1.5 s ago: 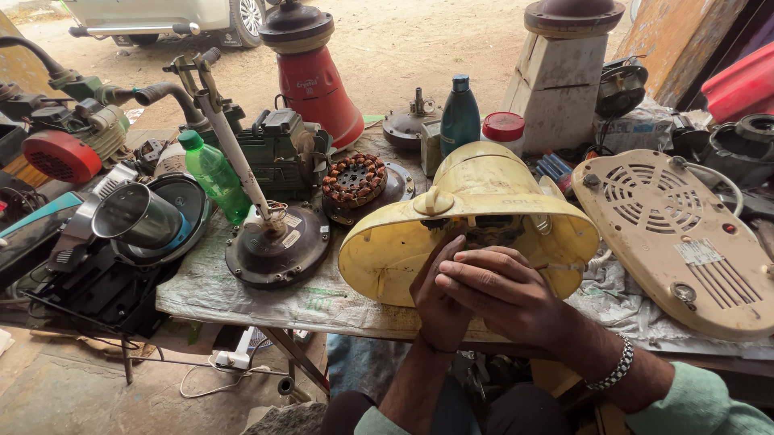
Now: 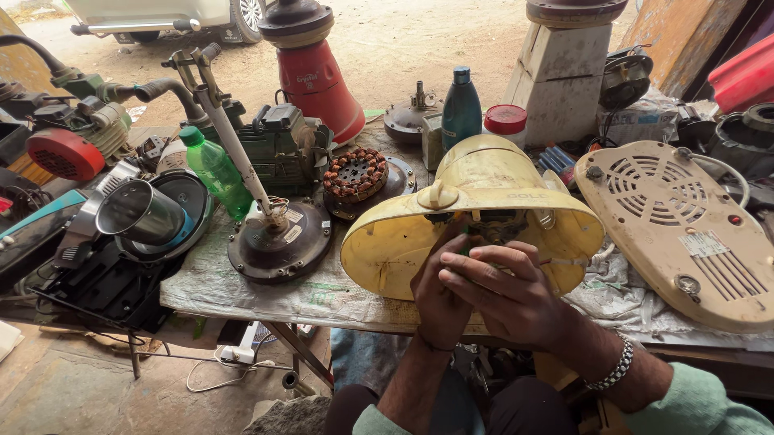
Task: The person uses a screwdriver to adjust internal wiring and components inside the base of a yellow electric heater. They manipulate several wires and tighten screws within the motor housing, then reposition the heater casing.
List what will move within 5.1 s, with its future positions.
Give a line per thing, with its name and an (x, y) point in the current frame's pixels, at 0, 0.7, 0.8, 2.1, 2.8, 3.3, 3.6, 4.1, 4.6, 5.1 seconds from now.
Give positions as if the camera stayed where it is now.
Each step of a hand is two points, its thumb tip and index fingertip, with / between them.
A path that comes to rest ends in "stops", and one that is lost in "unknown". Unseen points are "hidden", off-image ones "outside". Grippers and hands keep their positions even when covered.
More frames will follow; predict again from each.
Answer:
yellow plastic appliance casing: (474, 215) (474, 215) (474, 215) (474, 215) (474, 215) (474, 215) (474, 215) (477, 220) (491, 223) (496, 223)
green-handled screwdriver: (470, 237) (465, 246) (460, 253) (434, 285) (324, 340) (320, 312) (341, 280) (354, 285) stops
left hand: (476, 264)/(457, 243) (472, 263)/(456, 237) (466, 259)/(455, 241) (439, 317)/(429, 300) (315, 382)/(307, 370) (322, 344)/(315, 333) (350, 305)/(343, 279) (505, 255)/(487, 189) (503, 249)/(511, 221) (505, 287)/(522, 258)
right hand: (470, 296)/(446, 278) (474, 302)/(439, 281) (463, 306)/(438, 285) (506, 318)/(498, 312) (552, 291)/(556, 277) (578, 266)/(615, 249) (559, 259)/(575, 247) (577, 255)/(582, 243) (488, 129)/(472, 125) (471, 109)/(479, 127)

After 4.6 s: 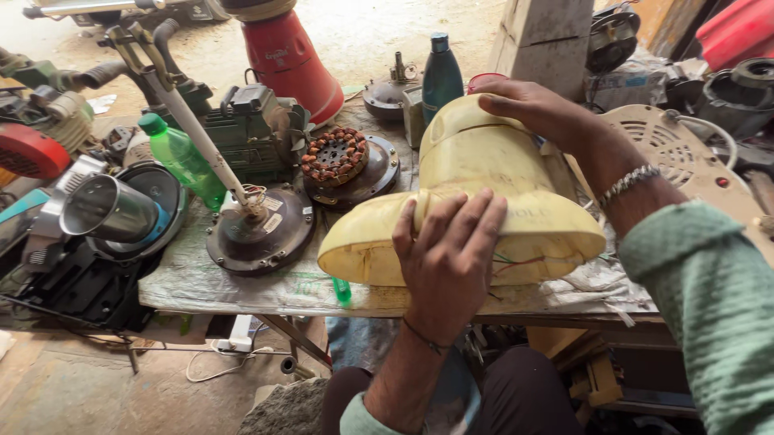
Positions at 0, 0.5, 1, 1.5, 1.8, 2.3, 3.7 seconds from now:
green-handled screwdriver: (337, 275) (337, 275) (337, 275) (337, 275) (337, 275) (337, 275) (535, 239)
left hand: (490, 226)/(498, 197) (493, 266)/(510, 235) (495, 273)/(512, 242) (495, 288)/(510, 261) (491, 271)/(508, 243) (479, 196)/(493, 173) (500, 178)/(482, 144)
right hand: (470, 98)/(454, 95) (452, 78)/(462, 97) (460, 116)/(474, 111) (436, 96)/(460, 99) (438, 87)/(464, 102) (548, 242)/(554, 257) (515, 260)/(537, 245)

